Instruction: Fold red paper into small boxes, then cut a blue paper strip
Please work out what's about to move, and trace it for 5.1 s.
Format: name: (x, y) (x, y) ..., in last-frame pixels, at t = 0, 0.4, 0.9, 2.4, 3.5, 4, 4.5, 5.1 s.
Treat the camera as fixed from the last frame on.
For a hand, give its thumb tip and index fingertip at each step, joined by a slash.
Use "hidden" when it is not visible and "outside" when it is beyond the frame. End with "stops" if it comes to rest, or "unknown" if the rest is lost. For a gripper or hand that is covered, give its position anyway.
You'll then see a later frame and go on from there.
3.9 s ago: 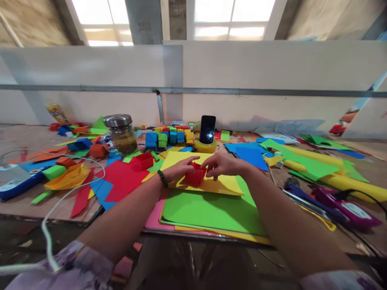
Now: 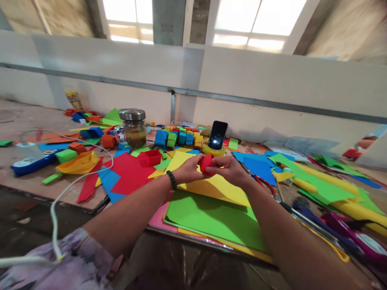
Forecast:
small red paper box: (207, 164) (209, 163) (211, 162) (204, 156) (200, 159) (204, 161) stops
left hand: (213, 176)/(208, 164) (214, 175)/(212, 158) (215, 174)/(211, 156) (194, 140)/(213, 154) (194, 145)/(215, 164) (200, 144)/(209, 161) (210, 155)/(211, 158) (200, 146)/(211, 164)
right hand: (205, 169)/(212, 173) (206, 168)/(208, 170) (209, 163)/(205, 160) (222, 153)/(216, 154) (208, 159)/(207, 152) (216, 152)/(209, 158) (213, 162)/(214, 167) (208, 161)/(210, 172)

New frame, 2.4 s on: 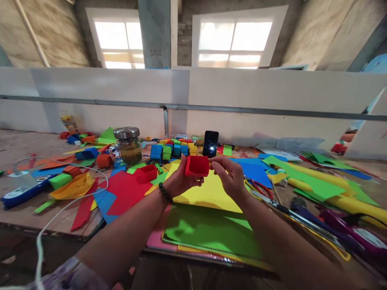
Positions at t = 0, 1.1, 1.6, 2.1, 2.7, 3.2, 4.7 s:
left hand: (186, 153)/(205, 164) (187, 157)/(209, 173) (192, 156)/(203, 171) (203, 166)/(205, 168) (192, 157)/(206, 174) (201, 164)/(201, 161) (191, 156)/(204, 170)
right hand: (213, 163)/(208, 164) (200, 170)/(199, 163) (208, 162)/(203, 168) (207, 171)/(209, 177) (202, 171)/(205, 182) (200, 165)/(204, 183) (201, 174)/(202, 174)

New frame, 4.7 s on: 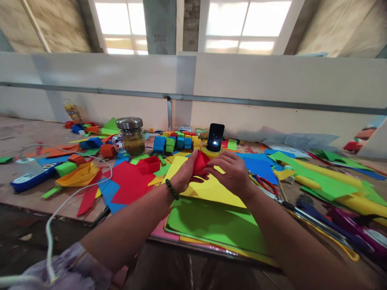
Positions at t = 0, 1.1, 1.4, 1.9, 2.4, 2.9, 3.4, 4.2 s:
right hand: (205, 167)/(207, 167) (205, 169)/(208, 173) (205, 171)/(206, 173) (203, 170)/(207, 176) (202, 172)/(209, 177) (202, 172)/(207, 176) (201, 174)/(203, 169) (204, 168)/(207, 175)

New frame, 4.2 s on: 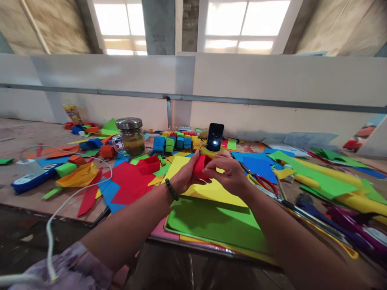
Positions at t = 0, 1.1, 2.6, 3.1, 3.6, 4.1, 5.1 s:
small red paper box: (201, 167) (201, 165) (201, 162) (204, 169) (205, 175) (205, 174) (203, 170)
left hand: (197, 151)/(212, 164) (193, 151)/(212, 163) (199, 164)/(198, 151) (199, 166)/(205, 167) (202, 171)/(209, 169) (202, 170)/(209, 164) (194, 155)/(210, 161)
right hand: (204, 168)/(207, 174) (206, 163)/(209, 168) (207, 166)/(210, 152) (207, 163)/(206, 160) (208, 166)/(204, 167) (208, 166)/(205, 169) (210, 167)/(208, 163)

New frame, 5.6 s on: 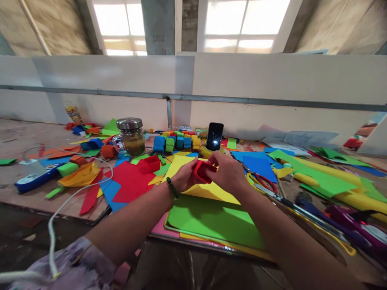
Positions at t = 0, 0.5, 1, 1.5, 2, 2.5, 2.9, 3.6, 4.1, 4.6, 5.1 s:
small red paper box: (204, 172) (198, 165) (198, 165) (200, 167) (185, 161) hidden hidden (161, 166) stops
blue paper sheet: (259, 167) (259, 167) (259, 167) (259, 167) (259, 167) (257, 162) (274, 147) (219, 202) (219, 202) (220, 203) (210, 206)
left hand: (197, 158)/(210, 164) (194, 155)/(209, 158) (190, 153)/(205, 159) (196, 152)/(205, 161) (188, 157)/(188, 158) (165, 156)/(164, 148) (169, 155)/(168, 150) (187, 168)/(186, 170) (191, 172)/(189, 171) (213, 219)/(217, 196) (208, 223)/(205, 223)
right hand: (210, 166)/(211, 164) (202, 173)/(198, 175) (203, 169)/(203, 168) (208, 162)/(206, 165) (221, 154)/(219, 157) (261, 163)/(265, 162) (284, 142)/(279, 146) (222, 175)/(223, 174) (248, 165)/(245, 170) (243, 166)/(242, 174) (223, 229)/(215, 224)

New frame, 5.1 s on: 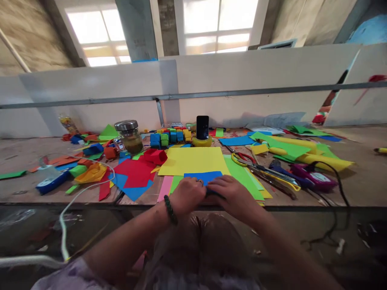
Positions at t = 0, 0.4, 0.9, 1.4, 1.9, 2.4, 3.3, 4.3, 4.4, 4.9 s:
blue paper sheet: (203, 180) (206, 186) (206, 184) (206, 184) (206, 186) stops
left hand: (203, 190)/(200, 192) (197, 199)/(200, 199) (197, 192)/(194, 200) (199, 192)/(197, 199) (197, 189)/(191, 196) (196, 191)/(188, 199) (196, 193)/(191, 199) (195, 193)/(190, 189) (193, 193)/(189, 189) (189, 192)/(192, 188)
right hand: (213, 190)/(207, 188) (219, 200)/(212, 196) (218, 196)/(215, 197) (217, 192)/(219, 197) (219, 189)/(221, 193) (219, 192)/(223, 197) (220, 193)/(225, 199) (221, 195)/(225, 200) (221, 195)/(226, 200) (222, 195)/(224, 197)

